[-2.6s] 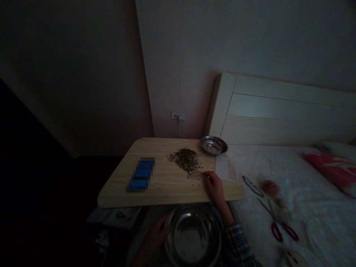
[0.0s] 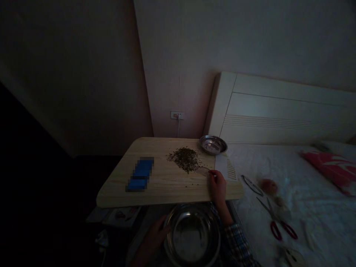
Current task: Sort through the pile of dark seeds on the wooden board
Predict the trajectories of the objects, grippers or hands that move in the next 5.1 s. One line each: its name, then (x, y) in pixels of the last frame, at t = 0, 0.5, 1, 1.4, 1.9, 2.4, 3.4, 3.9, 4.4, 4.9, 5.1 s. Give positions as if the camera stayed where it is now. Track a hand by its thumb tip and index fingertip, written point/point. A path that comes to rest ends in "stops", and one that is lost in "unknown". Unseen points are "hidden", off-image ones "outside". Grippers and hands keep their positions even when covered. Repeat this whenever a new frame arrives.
clear plastic protractor: (204, 171) (201, 172) (206, 174) (206, 177) (204, 179) (204, 183) (203, 194) (203, 198) (206, 182) stops
left hand: (173, 223)/(175, 215) (172, 223)/(175, 214) (169, 221)/(170, 214) (173, 219)/(175, 207) (173, 219)/(175, 208) (173, 220)/(175, 209) (175, 219)/(178, 209) (175, 219)/(178, 208) (173, 219)/(175, 210) stops
right hand: (212, 174)/(210, 172) (211, 175)/(208, 173) (216, 177)/(214, 175) (216, 180)/(213, 177) (215, 181)/(212, 179) (215, 185)/(212, 182) (215, 194)/(211, 192) (216, 195)/(211, 194) (217, 187)/(215, 184) (215, 185)/(213, 183) (215, 184)/(212, 182)

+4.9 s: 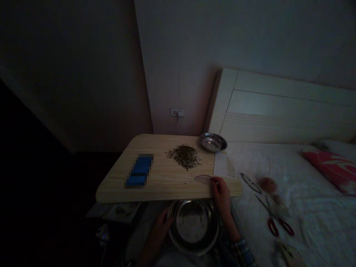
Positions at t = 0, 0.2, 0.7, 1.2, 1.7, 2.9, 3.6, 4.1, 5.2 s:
clear plastic protractor: (204, 179) (203, 178) (199, 180) (197, 189) (198, 192) (197, 189) (197, 181) (197, 191) (195, 178)
right hand: (214, 182)/(212, 180) (214, 182)/(211, 179) (209, 180)/(206, 180) (208, 188)/(205, 187) (208, 190)/(205, 190) (209, 190)/(205, 189) (208, 186)/(206, 184) (207, 189)/(204, 188) (205, 181)/(203, 179)

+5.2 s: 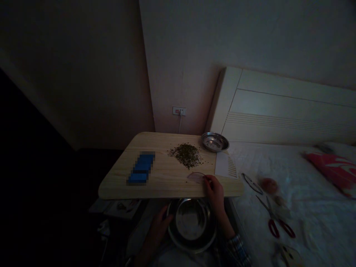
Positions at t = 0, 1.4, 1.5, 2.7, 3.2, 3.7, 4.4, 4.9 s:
clear plastic protractor: (196, 177) (194, 185) (194, 185) (202, 171) (200, 173) (198, 178) (198, 182) (197, 186)

